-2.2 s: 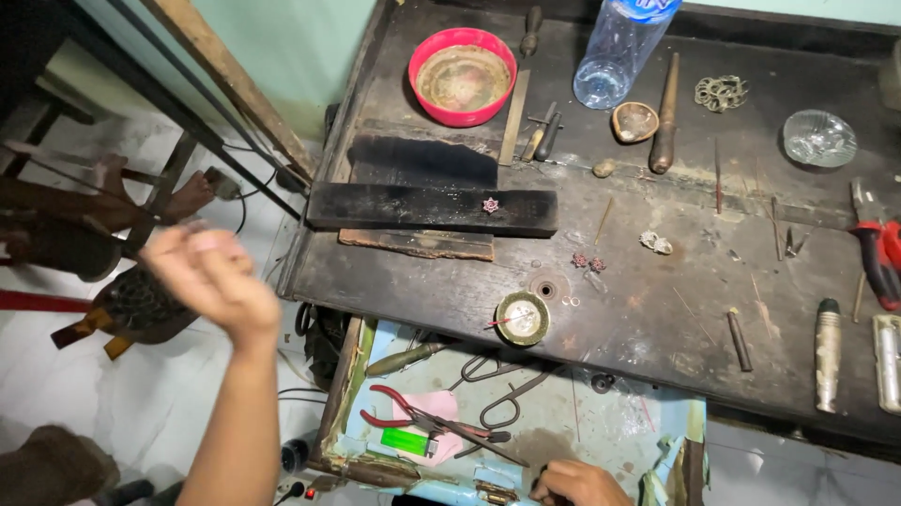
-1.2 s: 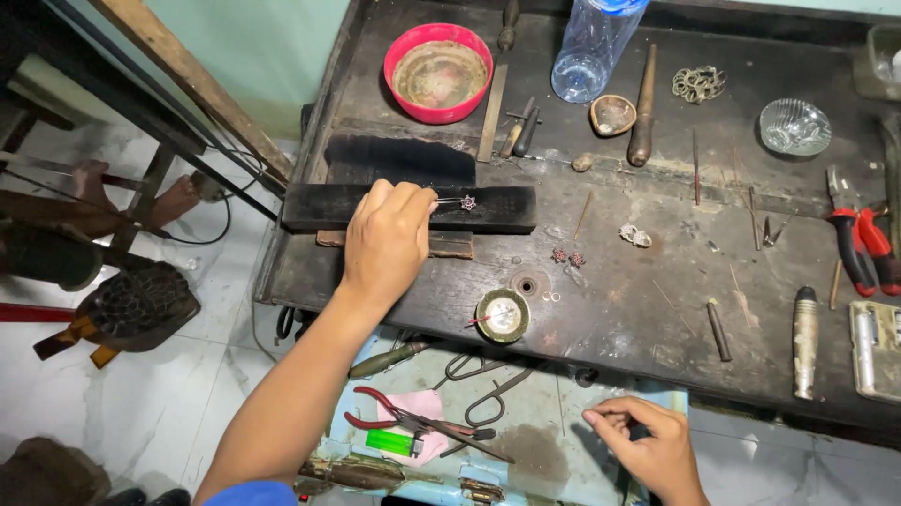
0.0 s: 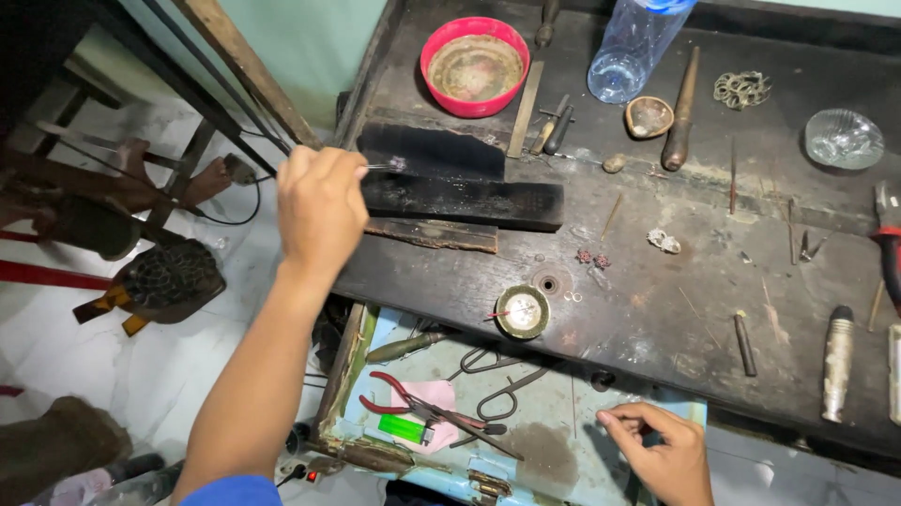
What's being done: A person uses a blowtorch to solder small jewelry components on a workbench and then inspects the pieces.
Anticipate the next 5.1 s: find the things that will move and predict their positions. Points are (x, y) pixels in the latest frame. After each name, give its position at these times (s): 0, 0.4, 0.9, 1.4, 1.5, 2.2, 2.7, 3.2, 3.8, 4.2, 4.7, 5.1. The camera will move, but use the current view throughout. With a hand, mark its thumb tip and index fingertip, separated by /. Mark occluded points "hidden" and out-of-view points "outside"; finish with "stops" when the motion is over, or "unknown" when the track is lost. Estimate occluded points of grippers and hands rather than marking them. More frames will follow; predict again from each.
steel tweezers: (372, 167) (526, 207) hidden hidden hidden (447, 277) stops
dark silvery filigree flower piece: (397, 164) (550, 211) (599, 205) stops
copper-colored filigree flower piece: (601, 261) (601, 261) (601, 261) (601, 261) (601, 261) (601, 261) (589, 313) (560, 370) (539, 310) (532, 322) (543, 347) (541, 347)
tiny metal ring: (577, 298) (577, 298) (577, 298) (577, 298) (577, 298) (577, 298) (577, 298) (577, 298) (582, 303) (575, 309) (578, 334) (577, 345)
left hand: (354, 168)/(364, 166) (506, 205)/(515, 209) (571, 190)/(574, 205) (520, 243)/(523, 237) (493, 259)/(496, 254) (534, 326)/(533, 301) (552, 339)/(551, 306) (552, 375)/(554, 361) (531, 314)/(529, 298) (530, 336)/(532, 312) (538, 356)/(540, 337) (535, 354)/(539, 335)
right hand: (604, 417)/(612, 424) (608, 413)/(617, 421) (608, 416)/(612, 418) (609, 417)/(613, 417) (615, 415)/(618, 414) (598, 279)/(610, 248) (584, 319)/(581, 294) (561, 390)/(572, 351) (587, 307)/(587, 303) (578, 315)/(582, 309) (579, 341)/(587, 333) (587, 346)/(601, 325)

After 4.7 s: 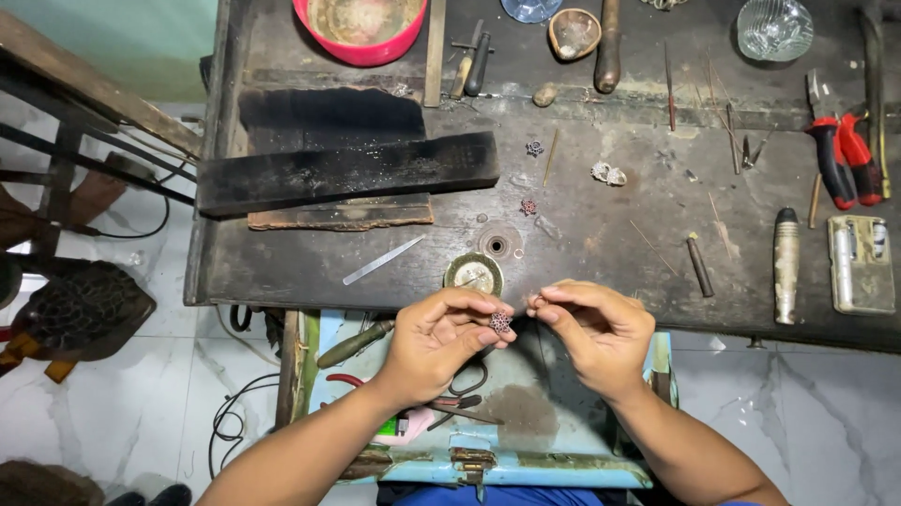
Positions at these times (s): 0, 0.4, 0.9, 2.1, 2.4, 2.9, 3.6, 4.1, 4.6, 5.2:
tiny metal ring: (535, 299) (536, 310) (532, 310) (533, 312) (527, 317) (515, 324) hidden hidden hidden hidden
right hand: (538, 306)/(544, 296) (547, 309)/(558, 283) (540, 310)/(552, 291) (540, 309)/(545, 304) (529, 324)/(539, 313) (518, 329)/(525, 311) (513, 324)/(514, 299) (517, 329)/(508, 332) (514, 323)/(510, 326) (516, 320)/(512, 320)

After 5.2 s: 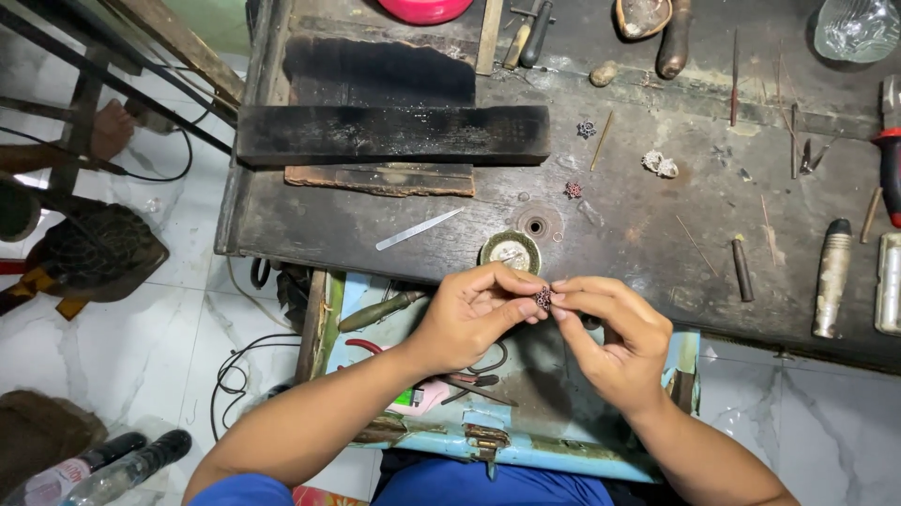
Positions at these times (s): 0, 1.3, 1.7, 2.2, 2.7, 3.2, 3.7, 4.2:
copper-colored filigree flower piece: (543, 298) (544, 302) (556, 318) stops
left hand: (535, 306)/(539, 291) (532, 305)/(540, 287) (545, 323)/(555, 307) (543, 321)/(552, 307) (545, 321)/(554, 310) (544, 320)/(555, 309) (543, 320)/(552, 306) (548, 331)/(550, 316)
right hand: (558, 303)/(555, 302) (557, 306)/(557, 297) (567, 327)/(572, 312) (560, 323)/(565, 312) stops

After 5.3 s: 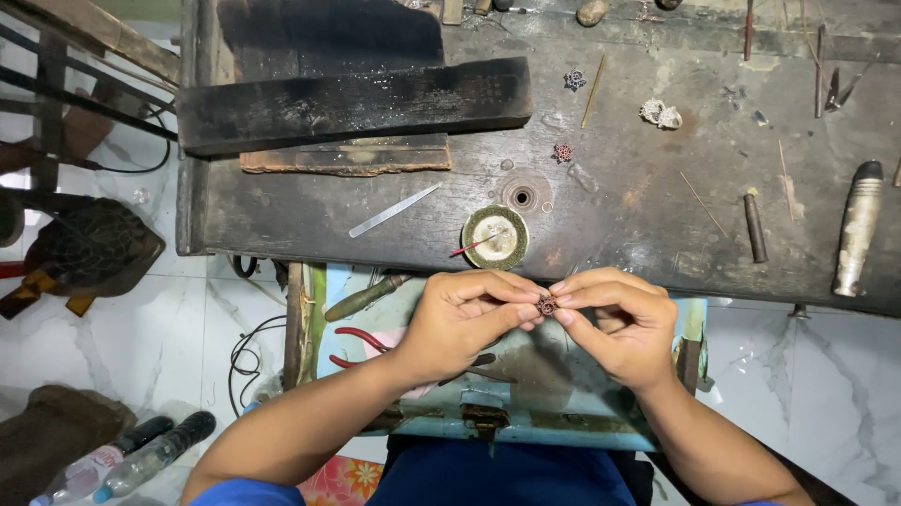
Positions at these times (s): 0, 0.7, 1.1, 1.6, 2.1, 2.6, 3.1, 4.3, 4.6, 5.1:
right hand: (552, 309)/(557, 307) (547, 305)/(552, 303) (545, 305)/(552, 303) (544, 305)/(552, 305) (544, 306)/(550, 309) (541, 309)/(549, 311) (543, 308)/(550, 310) (553, 311)/(559, 307) (555, 314)/(559, 300) (542, 313)/(550, 288)

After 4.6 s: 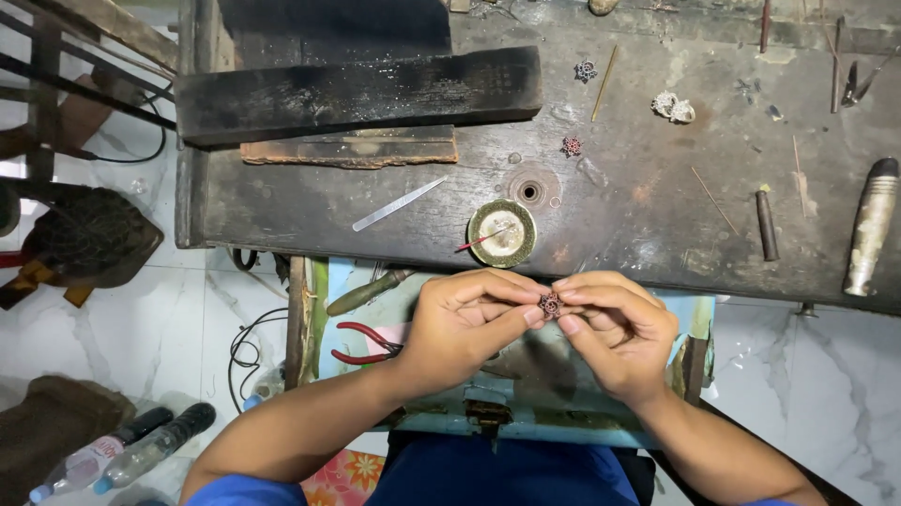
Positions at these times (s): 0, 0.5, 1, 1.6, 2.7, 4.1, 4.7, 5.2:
right hand: (563, 313)/(567, 299) (550, 312)/(559, 286) (553, 312)/(561, 281) (558, 314)/(560, 292) (566, 313)/(570, 305) (565, 313)/(572, 315) stops

